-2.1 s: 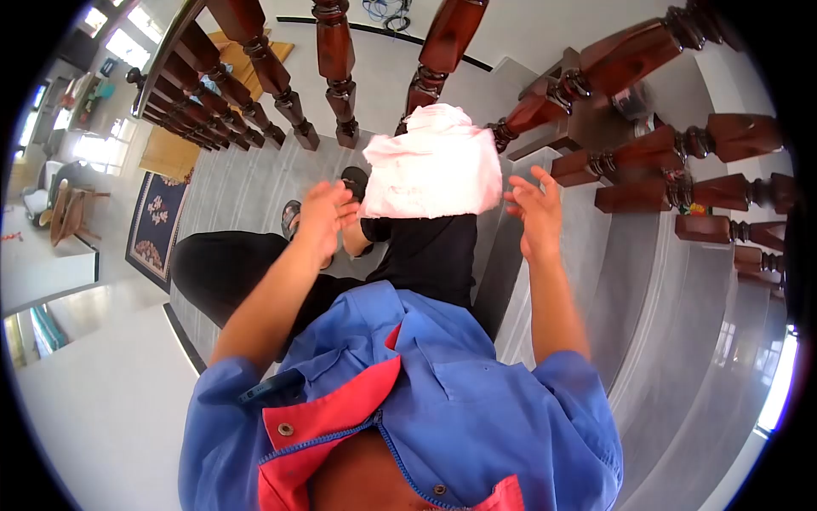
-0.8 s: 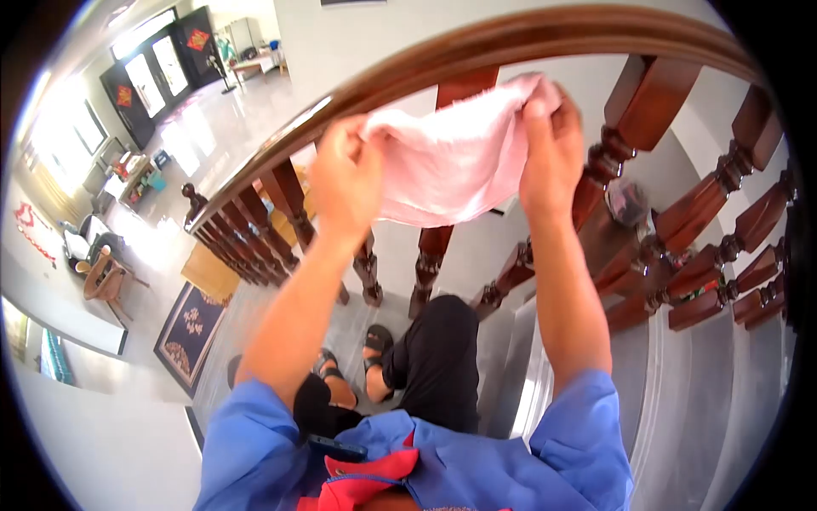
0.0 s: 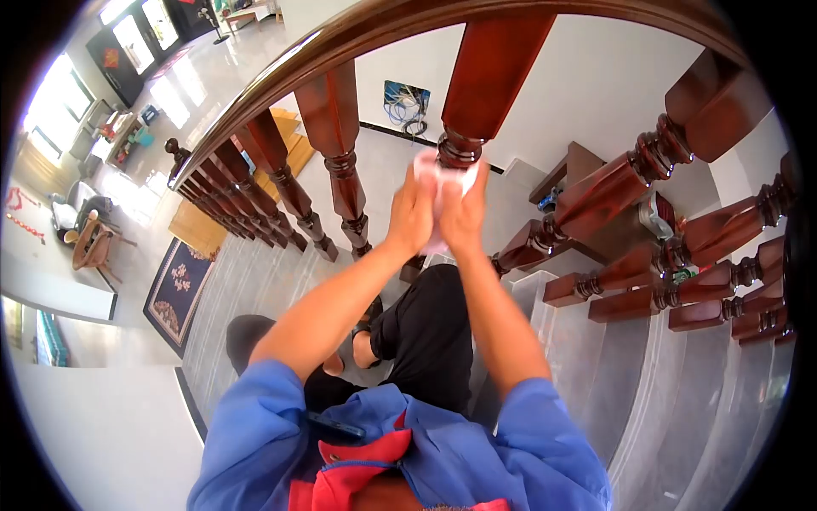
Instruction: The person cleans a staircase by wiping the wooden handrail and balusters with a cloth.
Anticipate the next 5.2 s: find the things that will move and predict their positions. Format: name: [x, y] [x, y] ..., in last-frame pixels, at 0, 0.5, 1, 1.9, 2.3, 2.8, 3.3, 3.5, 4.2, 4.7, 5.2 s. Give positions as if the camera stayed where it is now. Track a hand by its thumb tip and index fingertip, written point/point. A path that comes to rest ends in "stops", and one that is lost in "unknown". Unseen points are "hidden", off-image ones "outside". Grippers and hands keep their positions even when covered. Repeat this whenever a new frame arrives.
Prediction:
pale pink cloth: [442, 185] [417, 243] [441, 163] [434, 39] [263, 117] [246, 132] [682, 23] hidden [688, 137] [650, 173] [544, 250]
left hand: [426, 171]/[433, 152] [415, 227]/[410, 213] [386, 147]/[342, 109] outside [256, 63]/[265, 74] [231, 84]/[245, 85] outside/[665, 12] unknown
right hand: [446, 173]/[468, 140] [414, 230]/[432, 205] [500, 169]/[570, 144] outside [256, 80]/[270, 53] [242, 100]/[250, 79] unknown

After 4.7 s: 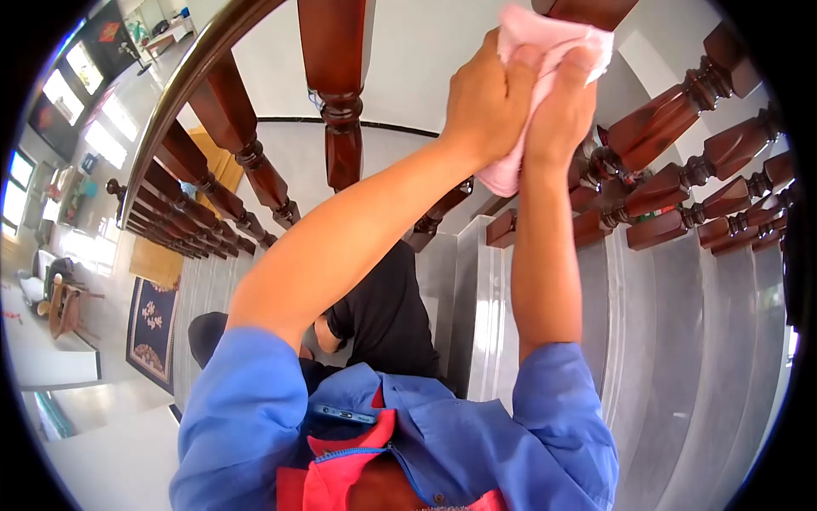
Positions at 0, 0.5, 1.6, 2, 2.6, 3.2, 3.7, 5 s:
pale pink cloth: [543, 79] [462, 189] [396, 219] [338, 108] [330, 149] [343, 203] [343, 223] [285, 205]
left hand: [533, 48]/[517, 32] [450, 176]/[450, 147] [375, 225]/[375, 197] [300, 88]/[316, 64] [310, 135]/[336, 128] [326, 185]/[324, 185] [334, 212]/[341, 214] [254, 189]/[277, 186]
right hand: [582, 51]/[563, 37] [485, 174]/[480, 147] [413, 221]/[422, 198] [361, 72]/[362, 50] [325, 149]/[337, 113] [334, 215]/[355, 188] [334, 210]/[346, 203] [269, 211]/[275, 193]

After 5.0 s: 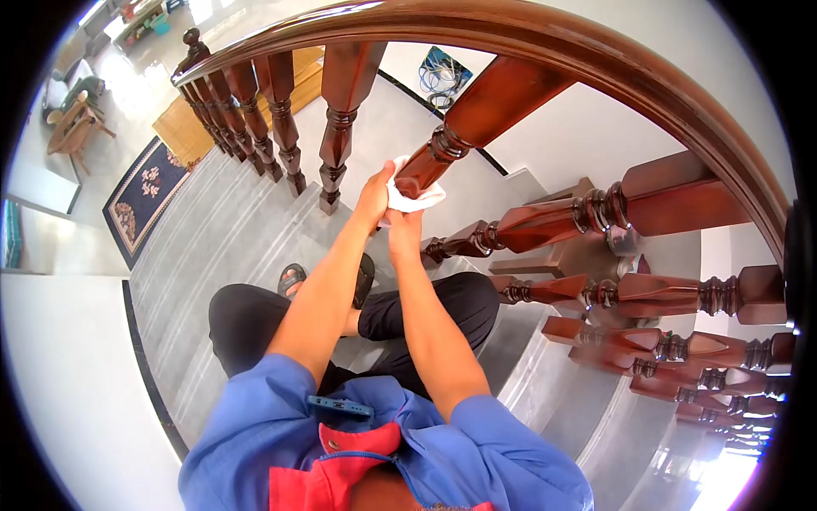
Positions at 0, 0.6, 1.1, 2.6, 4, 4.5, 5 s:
pale pink cloth: [408, 195] [462, 143] [403, 200] [661, 210] [389, 45] [330, 42] [720, 175]
left hand: [385, 156]/[407, 168] [444, 128]/[465, 99] [381, 183]/[385, 173] [648, 146]/[611, 56] outside outside [710, 135]/[719, 85]
right hand: [391, 193]/[405, 176] [514, 121]/[495, 90] [407, 206]/[417, 190] [717, 228]/[760, 230] outside/[410, 2] [330, 23]/[361, 4] unknown

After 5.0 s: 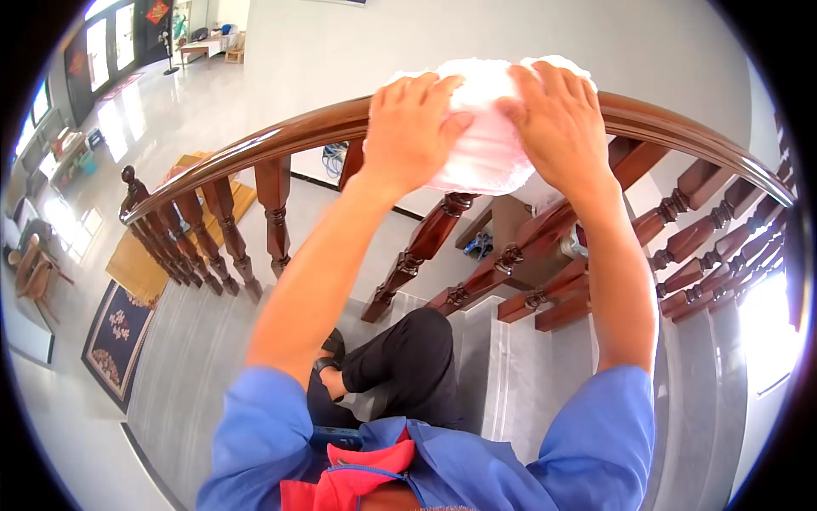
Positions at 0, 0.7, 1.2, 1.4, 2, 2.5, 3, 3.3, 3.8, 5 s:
pale pink cloth: [483, 125] [499, 176] [418, 259] [401, 277] [386, 294] [440, 294] [619, 181] [585, 195] [491, 271] [652, 112]
left hand: [462, 111]/[457, 78] [494, 127]/[487, 118] [408, 242]/[410, 227] [397, 266]/[398, 245] [392, 292]/[390, 263] [434, 290]/[429, 275] [624, 141]/[614, 134] [583, 186]/[574, 179] [484, 265]/[487, 253] [651, 89]/[637, 42]
right hand: [506, 98]/[521, 67] [521, 127]/[527, 107] [422, 248]/[435, 225] [403, 276]/[418, 249] [385, 273]/[385, 270] [453, 293]/[461, 277] [652, 162]/[645, 143] [594, 185]/[588, 174] [491, 273]/[503, 259] [677, 100]/[698, 80]

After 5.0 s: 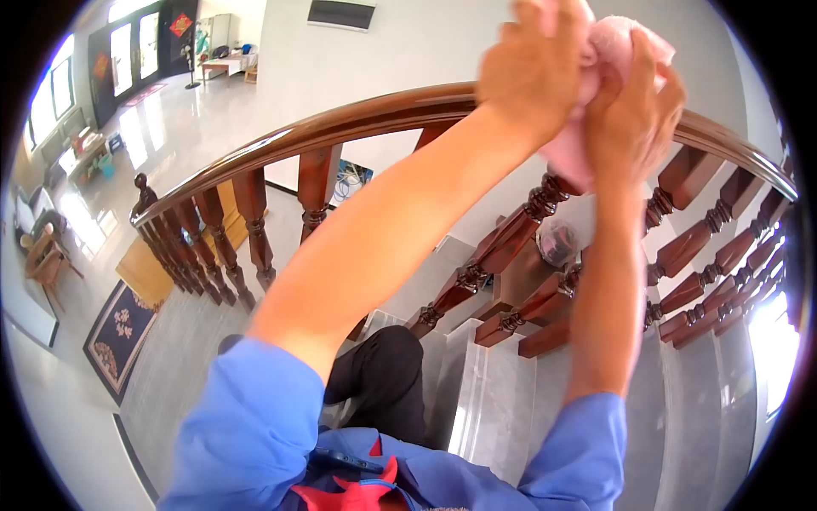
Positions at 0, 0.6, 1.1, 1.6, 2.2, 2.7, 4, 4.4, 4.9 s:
pale pink cloth: [587, 83] [456, 114] [268, 164] [263, 188] [439, 174] [433, 180] [360, 309] [377, 282] [391, 247]
left hand: [581, 57]/[555, 10] [424, 84]/[421, 93] [249, 127]/[256, 135] [237, 147]/[234, 138] [392, 167]/[396, 158] [420, 128]/[429, 125] [359, 301]/[360, 287] [369, 267]/[373, 250] [378, 237]/[377, 219]
right hand: [616, 62]/[632, 29] [451, 66]/[466, 74] [257, 150]/[278, 135] [259, 146]/[264, 131] [465, 188]/[481, 177] [455, 127]/[468, 116] [374, 317]/[378, 314] [388, 283]/[401, 263] [399, 262]/[408, 247]

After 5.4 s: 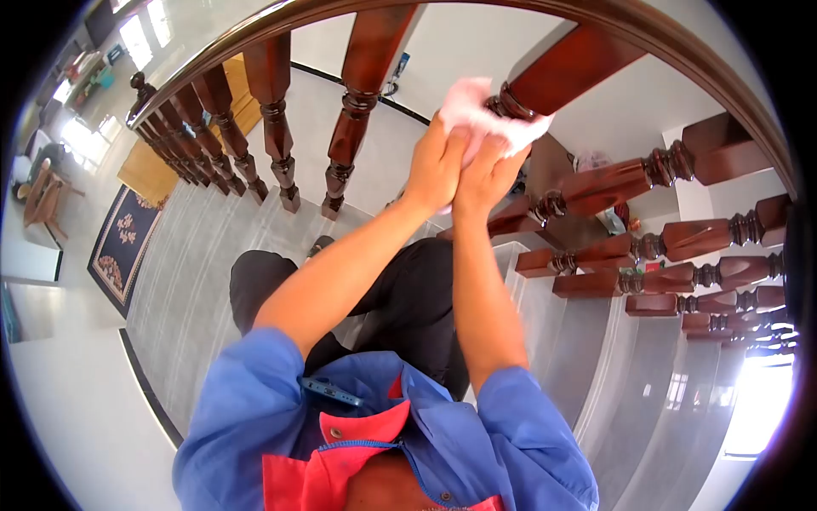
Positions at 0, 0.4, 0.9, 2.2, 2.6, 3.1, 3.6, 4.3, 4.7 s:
pale pink cloth: [480, 125] [382, 135] [355, 109] [347, 171] [631, 4] hidden [685, 76] [255, 50] [456, 5]
left hand: [461, 125]/[462, 108] [351, 145]/[341, 127] [344, 86]/[353, 57] [303, 125]/[284, 111] unknown
right hand: [498, 129]/[512, 111] [395, 140]/[406, 124] [413, 66]/[381, 58] [371, 174]/[386, 148] unknown

